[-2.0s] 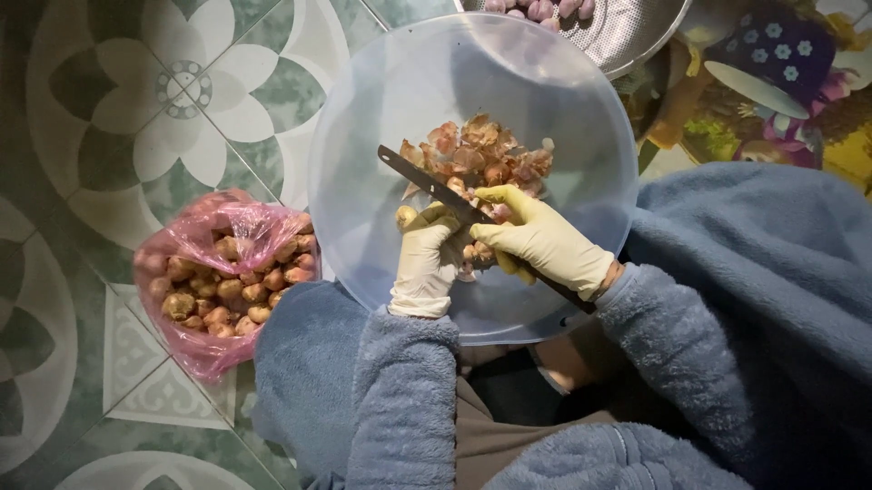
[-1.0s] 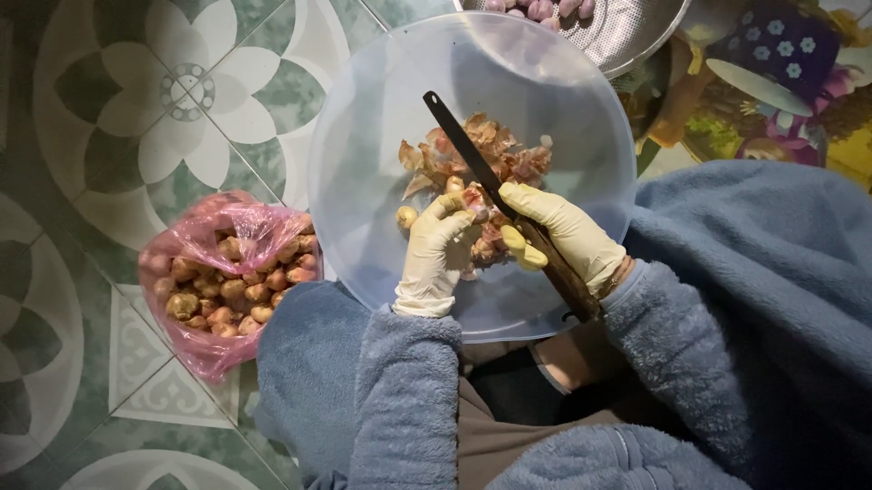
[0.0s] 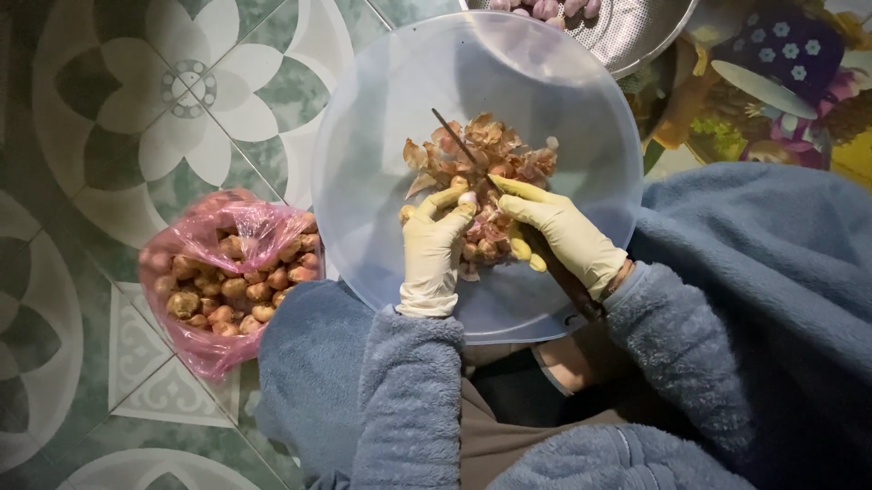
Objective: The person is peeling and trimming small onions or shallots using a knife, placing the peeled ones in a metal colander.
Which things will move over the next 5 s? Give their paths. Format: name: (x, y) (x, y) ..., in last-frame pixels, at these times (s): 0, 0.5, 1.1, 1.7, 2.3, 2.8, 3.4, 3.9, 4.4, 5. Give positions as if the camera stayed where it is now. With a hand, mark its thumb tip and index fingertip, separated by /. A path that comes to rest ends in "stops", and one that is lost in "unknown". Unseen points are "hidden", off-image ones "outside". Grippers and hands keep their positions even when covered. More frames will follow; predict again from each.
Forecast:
long dark knife with wooden handle: (514, 214) (501, 226) (512, 217) (504, 229) (508, 229) (499, 227) (511, 214) (575, 186) (566, 190) (564, 192)
left hand: (475, 195)/(461, 187) (475, 207)/(457, 191) (462, 198)/(452, 189) (460, 203)/(454, 195) (460, 202)/(452, 190) (464, 215)/(452, 201) (460, 212)/(450, 196) (465, 59)/(464, 56) (433, 194)/(428, 187) (448, 175)/(443, 177)
right hand: (502, 202)/(493, 178) (485, 214)/(479, 179) (513, 204)/(489, 190) (503, 217)/(482, 202) (491, 216)/(484, 181) (485, 220)/(476, 187) (511, 202)/(492, 191) (582, 176)/(556, 153) (571, 175)/(551, 161) (569, 177)/(547, 167)

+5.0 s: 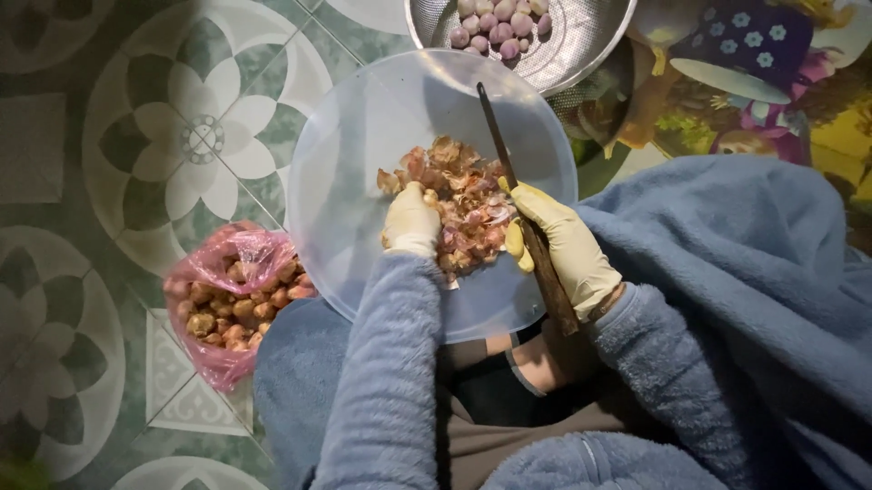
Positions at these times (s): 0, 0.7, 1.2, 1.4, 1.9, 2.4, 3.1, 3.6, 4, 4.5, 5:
long dark knife with wooden handle: (522, 208) (473, 231) (452, 252) (450, 255) (448, 251) (446, 242) (482, 223) (449, 253) (456, 244) (459, 241) (469, 237)
small tan-skinned shallot: (429, 199) (444, 225) (434, 217) (431, 218) (437, 217) (441, 217) (430, 220) (427, 217) (434, 216) (432, 218) (435, 223)
left hand: (428, 195)/(425, 197) (433, 253)/(431, 212) (426, 227)/(411, 229) (423, 226)/(408, 232) (430, 237)/(419, 236) (445, 241)/(438, 229) (412, 227)/(416, 211) (422, 228)/(412, 216) (425, 235)/(414, 222) (428, 231)/(421, 216) (427, 228)/(424, 211)
right hand: (522, 194)/(505, 184) (469, 222)/(457, 209) (440, 259)/(442, 216) (443, 262)/(443, 217) (433, 264)/(437, 210) (419, 249)/(432, 217) (459, 209)/(463, 188) (428, 259)/(435, 210) (436, 243)/(433, 214) (444, 231)/(436, 207) (456, 217)/(449, 201)

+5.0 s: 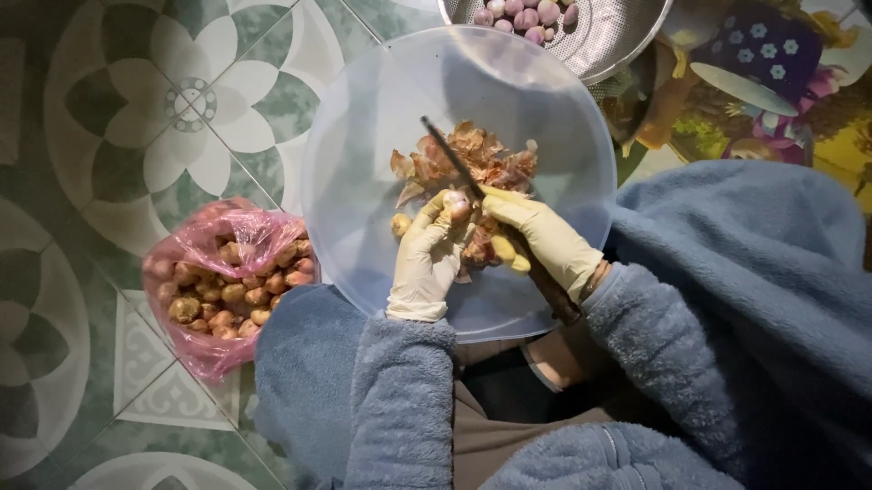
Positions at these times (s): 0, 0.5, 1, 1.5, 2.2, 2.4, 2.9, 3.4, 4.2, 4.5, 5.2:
left hand: (450, 210)/(446, 194) (445, 204)/(442, 188) (461, 219)/(448, 202) (464, 209)/(453, 197) (461, 212)/(449, 202) (462, 222)/(448, 206) (464, 209)/(458, 199) (474, 227)/(460, 206) (469, 207)/(455, 203) (473, 212)/(453, 201) (468, 215)/(447, 196)
right hand: (488, 199)/(477, 184) (486, 200)/(479, 175) (472, 235)/(465, 201) (484, 212)/(473, 191) (483, 215)/(467, 202) (475, 228)/(468, 204) (494, 209)/(483, 184) (478, 234)/(465, 201) (482, 223)/(466, 201) stops

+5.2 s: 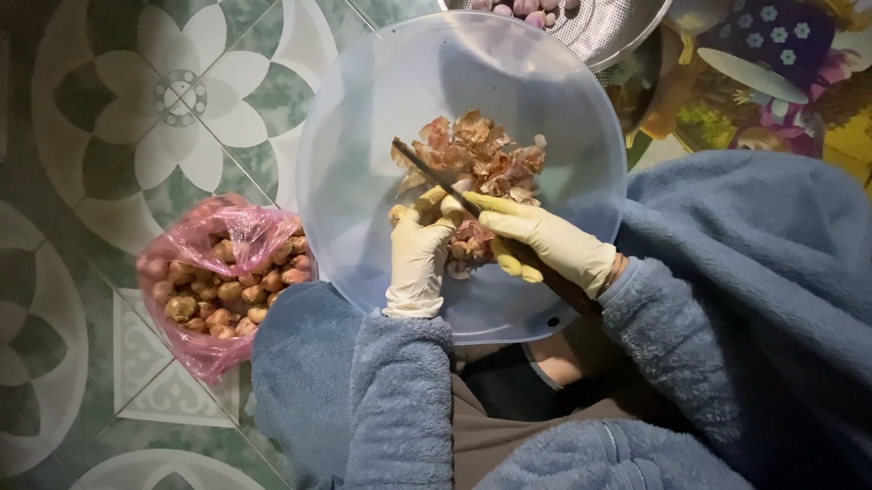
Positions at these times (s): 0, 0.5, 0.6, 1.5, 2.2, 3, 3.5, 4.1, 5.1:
long dark knife with wooden handle: (493, 225) (505, 212) (498, 218) (536, 194) (532, 196) (503, 208) (498, 219) (495, 219) (487, 230)
left hand: (465, 208)/(444, 189) (448, 208)/(434, 191) (443, 206)/(434, 193) (499, 230)/(501, 219) (502, 240)/(502, 231) (458, 209)/(438, 186) (450, 215)/(442, 200) (448, 210)/(439, 193) (447, 210)/(433, 195)
right hand: (484, 217)/(465, 199) (495, 201)/(481, 182) (490, 206)/(476, 188) (520, 177)/(517, 157) (519, 181)/(513, 165) (501, 202)/(487, 184) (485, 212)/(469, 190) (486, 216)/(469, 189) (476, 224)/(463, 195)

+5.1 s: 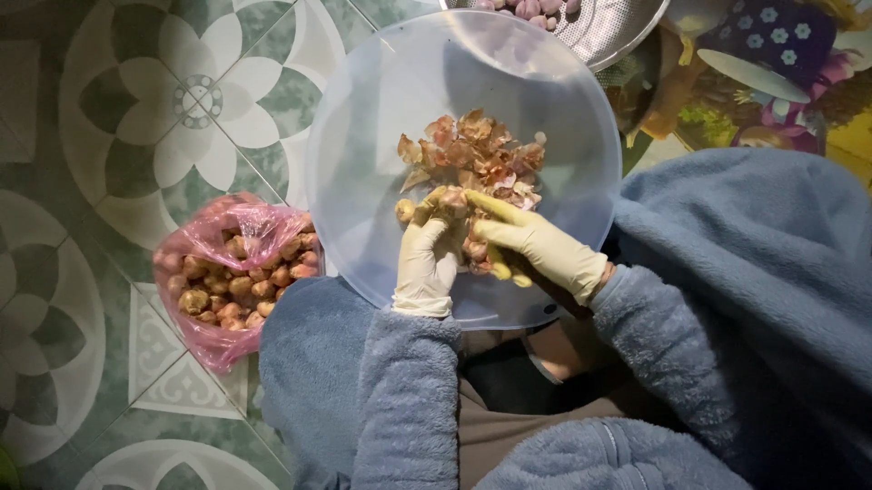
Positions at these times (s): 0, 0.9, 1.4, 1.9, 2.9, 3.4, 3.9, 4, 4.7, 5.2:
long dark knife with wooden handle: (490, 229) (491, 225) (488, 231) (486, 230) (489, 236) (488, 230) (489, 230) (502, 221) (515, 209) (502, 223)
left hand: (451, 209)/(437, 194) (454, 207)/(440, 194) (453, 212)/(440, 208) (461, 215)/(449, 213) (454, 213)/(443, 208) (474, 228)/(462, 209) (458, 228)/(456, 209) (460, 230)/(462, 201) (464, 209)/(457, 191) (464, 213)/(454, 196)
right hand: (480, 223)/(467, 194) (481, 218)/(467, 198) (480, 231)/(472, 193) (475, 230)/(475, 197) (483, 233)/(476, 201) (475, 229)/(475, 199) (479, 227)/(478, 207) (489, 210)/(483, 198) (513, 194)/(498, 198) (489, 217)/(480, 196)

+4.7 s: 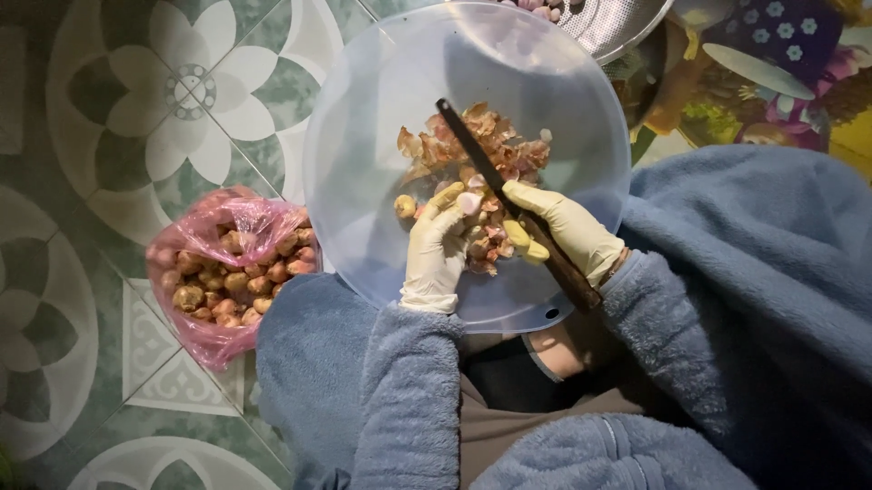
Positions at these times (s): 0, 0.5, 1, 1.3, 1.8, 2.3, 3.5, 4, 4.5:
long dark knife with wooden handle: (515, 204) (503, 219) (491, 226) (487, 226) (485, 214) (502, 215) (488, 226) (491, 229) (484, 225)
left hand: (464, 204)/(456, 186) (463, 209)/(453, 191) (468, 215)/(456, 198) (469, 223)/(458, 213) (477, 217)/(469, 201) (479, 215)/(475, 198) (467, 219)/(455, 208) (465, 221)/(458, 198) (468, 225)/(451, 214)
right hand: (513, 189)/(498, 193) (490, 212)/(479, 191) (476, 228)/(476, 193) (468, 231)/(470, 194) (473, 219)/(479, 200) (487, 206)/(488, 197) (473, 234)/(474, 194) (479, 226)/(477, 191) (463, 234)/(471, 200)

